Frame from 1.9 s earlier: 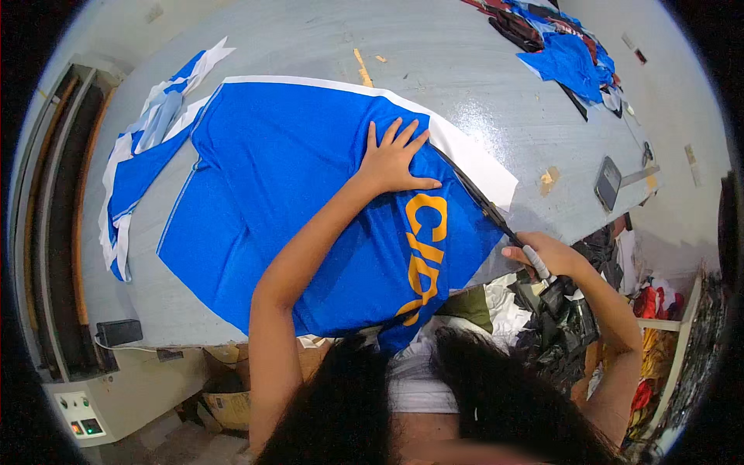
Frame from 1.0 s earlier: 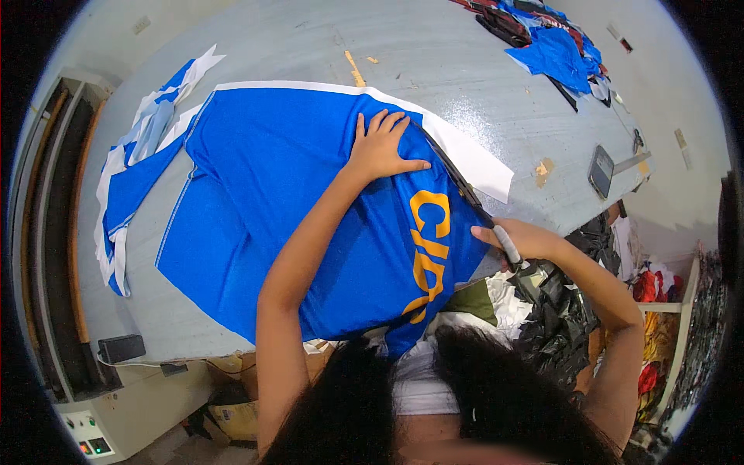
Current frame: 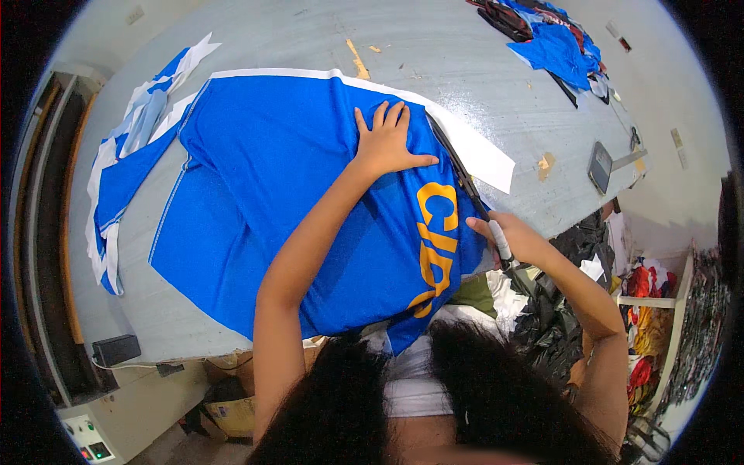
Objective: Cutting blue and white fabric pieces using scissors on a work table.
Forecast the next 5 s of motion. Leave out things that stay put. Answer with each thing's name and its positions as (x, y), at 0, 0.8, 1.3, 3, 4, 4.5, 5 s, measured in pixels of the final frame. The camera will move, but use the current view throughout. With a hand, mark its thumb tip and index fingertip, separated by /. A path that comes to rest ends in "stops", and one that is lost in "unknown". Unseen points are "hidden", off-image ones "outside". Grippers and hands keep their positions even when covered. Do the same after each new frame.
large black scissors: (471, 191) (455, 172) (470, 183) (547, 245) (526, 223) (529, 258) (519, 243)
blue fabric panel with yellow letters: (305, 192) (300, 193) hidden (278, 197) (332, 191) (336, 191) hidden
left hand: (433, 164)/(401, 107) (424, 152)/(404, 106) unknown
right hand: (470, 220)/(490, 239) (453, 187)/(474, 226) (466, 192)/(475, 231) (540, 258)/(529, 267) (555, 271)/(514, 263) (546, 295)/(548, 298) (529, 272)/(532, 281)

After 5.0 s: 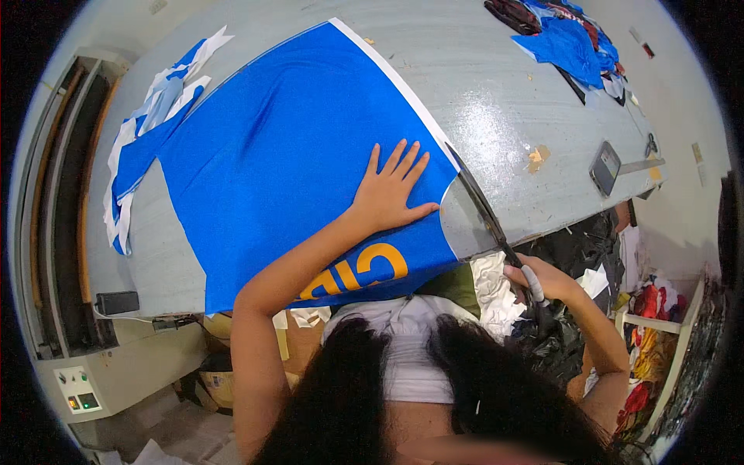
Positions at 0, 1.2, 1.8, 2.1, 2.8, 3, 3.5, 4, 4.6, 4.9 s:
large black scissors: (499, 236) (492, 226) (485, 211) (484, 209) (472, 187) (465, 178) (456, 165) (447, 147) (427, 120) (423, 118)
right hand: (505, 267)/(512, 278) (494, 265)/(508, 273) (488, 248)/(505, 259) (488, 248)/(507, 253) (470, 215)/(497, 237) (469, 207)/(494, 234) (461, 192)/(494, 224) (450, 176)/(482, 203) (430, 145)/(469, 181) (430, 146)/(464, 172)

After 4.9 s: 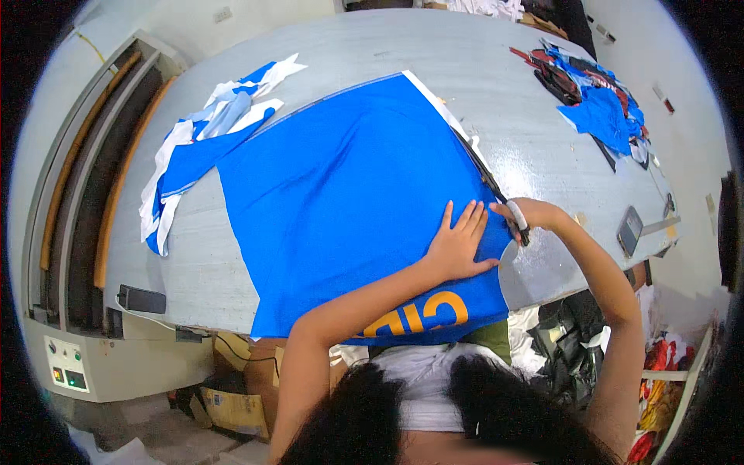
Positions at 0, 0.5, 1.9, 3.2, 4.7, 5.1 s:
large black scissors: (489, 183) (485, 174) (461, 135) (436, 107) (505, 158) (587, 305)
narrow white fabric strip: (446, 114) (446, 114) (446, 114) (446, 114) (496, 136) (597, 245)
right hand: (494, 208)/(517, 234) (488, 200)/(492, 203) (456, 153)/(476, 169) (426, 122)/(442, 133) (501, 175)/(511, 185) (574, 288)/(565, 289)

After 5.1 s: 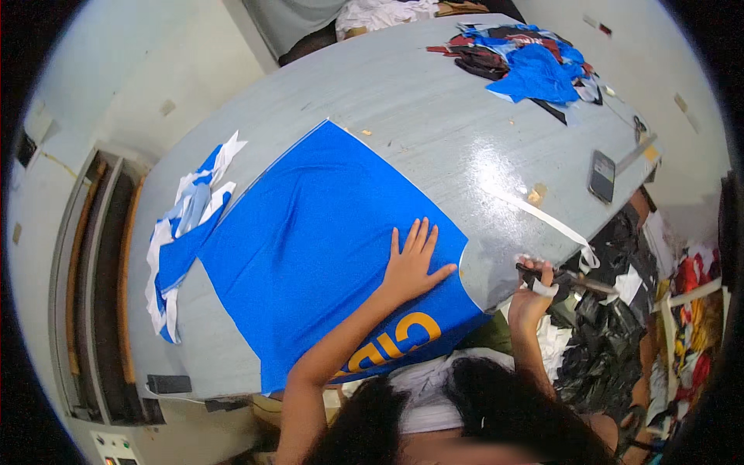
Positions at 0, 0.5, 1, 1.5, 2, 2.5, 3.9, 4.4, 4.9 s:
large black scissors: (565, 278) (531, 214) (518, 188) (519, 196) stops
blue fabric panel with yellow letters: (332, 256) (341, 259) (321, 266) (433, 298) (465, 276) (430, 268) (498, 41) stops
left hand: (452, 270)/(433, 226) (505, 264)/(511, 231) (277, 272)/(257, 272) (485, 303)/(479, 290) (480, 314)/(465, 274) (423, 271)/(413, 251) (310, 257)/(312, 248) (317, 242)/(318, 233) (289, 243)/(292, 234)
right hand: (549, 265)/(539, 269) (527, 252)/(528, 263) (511, 212)/(522, 217) (432, 329)/(413, 282) (509, 284)/(526, 257) (510, 316)/(471, 290) unknown

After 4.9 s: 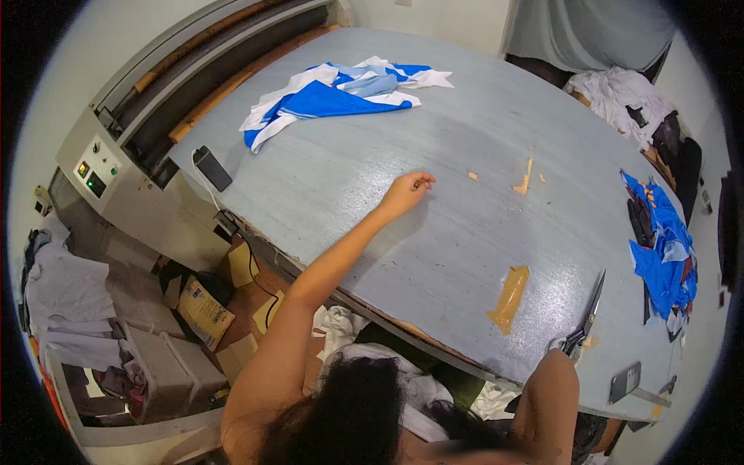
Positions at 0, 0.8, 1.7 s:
small blue fabric piece with white border: (325, 102) (408, 146) (456, 285)
left hand: (426, 184)/(433, 181) (426, 205)/(431, 187) (418, 254)/(435, 216)

